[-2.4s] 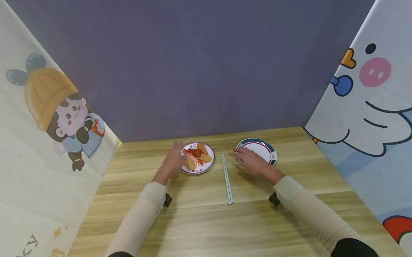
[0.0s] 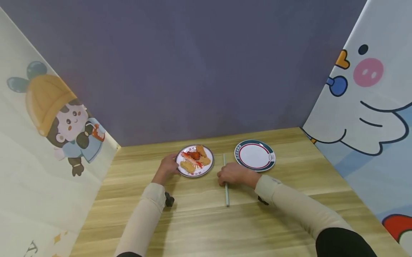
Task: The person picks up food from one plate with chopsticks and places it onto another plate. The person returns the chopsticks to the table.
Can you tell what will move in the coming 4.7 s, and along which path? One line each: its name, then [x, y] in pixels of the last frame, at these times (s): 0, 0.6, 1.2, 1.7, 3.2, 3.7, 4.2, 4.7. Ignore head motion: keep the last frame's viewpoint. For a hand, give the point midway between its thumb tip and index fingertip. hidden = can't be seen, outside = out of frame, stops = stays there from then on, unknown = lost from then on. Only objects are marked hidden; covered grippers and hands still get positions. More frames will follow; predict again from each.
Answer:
pale green chopsticks: [226, 181] [222, 173] [225, 152] [225, 155] [229, 157] [225, 149] [222, 151] [218, 154]
right hand: [228, 185] [223, 175] [225, 153] [225, 156] [227, 159] [220, 149] [220, 143] [216, 146]

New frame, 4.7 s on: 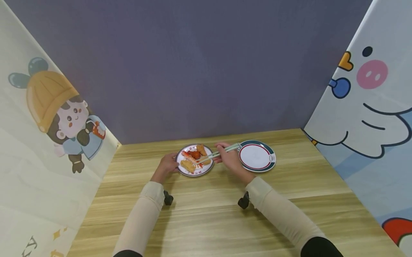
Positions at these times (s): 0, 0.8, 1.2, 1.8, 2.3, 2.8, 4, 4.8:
pale green chopsticks: [218, 153] [212, 157] [212, 157] [216, 156] [220, 154] [227, 152] [252, 150] [269, 151]
oblong golden fried piece: [187, 166] [187, 166] [187, 165] [189, 163] [192, 161] [198, 157] [222, 151] [238, 150]
right hand: [217, 146] [214, 150] [215, 150] [220, 149] [225, 148] [234, 146] [260, 143] [277, 145]

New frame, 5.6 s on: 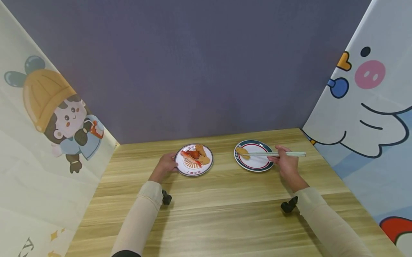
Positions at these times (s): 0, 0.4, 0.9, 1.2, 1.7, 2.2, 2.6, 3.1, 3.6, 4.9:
pale green chopsticks: [272, 154] [273, 153] [275, 149] [268, 148] [255, 148] [245, 148] [237, 151] [225, 154] [218, 156] [215, 157]
right hand: [281, 148] [281, 147] [282, 142] [276, 140] [261, 140] [250, 142] [241, 144] [229, 146] [221, 149] [221, 151]

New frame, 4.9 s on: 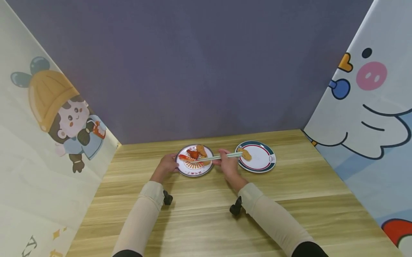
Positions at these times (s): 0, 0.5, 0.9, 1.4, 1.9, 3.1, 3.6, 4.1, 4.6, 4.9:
pale green chopsticks: [216, 158] [219, 158] [223, 156] [234, 153] [245, 152] [272, 153] [282, 156] [288, 159] stops
red and orange shrimp: [190, 160] [192, 159] [196, 156] [202, 152] [213, 149] [238, 146] [246, 147] [252, 150] [255, 152] [256, 156]
right hand: [222, 151] [225, 151] [230, 150] [240, 148] [251, 146] [279, 148] [287, 149] [294, 153] stops

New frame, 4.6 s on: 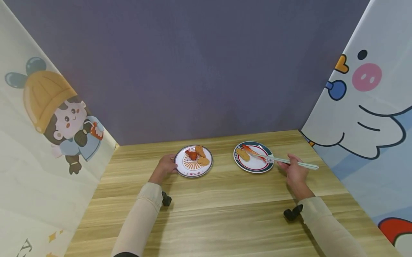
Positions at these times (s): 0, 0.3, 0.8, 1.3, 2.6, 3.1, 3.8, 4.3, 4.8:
pale green chopsticks: [288, 161] [288, 161] [284, 156] [271, 152] [240, 155] [228, 158] [226, 160] [227, 160] [223, 162]
right hand: [294, 156] [295, 154] [291, 150] [278, 146] [243, 148] [233, 151] [230, 153] [232, 153] [227, 155]

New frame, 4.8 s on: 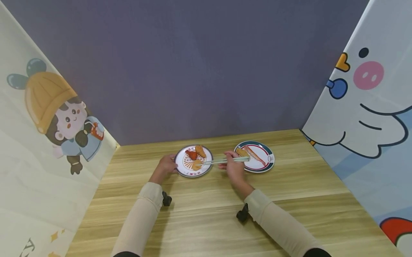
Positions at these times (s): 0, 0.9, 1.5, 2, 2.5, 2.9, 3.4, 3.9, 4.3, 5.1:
pale green chopsticks: [223, 161] [219, 160] [212, 164] [216, 162] [219, 160] [224, 158] [233, 155] [244, 153] [254, 153] [270, 154]
small round golden nugget: [196, 165] [196, 165] [195, 165] [196, 164] [198, 163] [200, 161] [206, 156] [216, 154] [224, 154] [240, 158]
right hand: [227, 154] [223, 154] [216, 157] [219, 155] [224, 153] [229, 151] [239, 148] [250, 145] [260, 145] [275, 146]

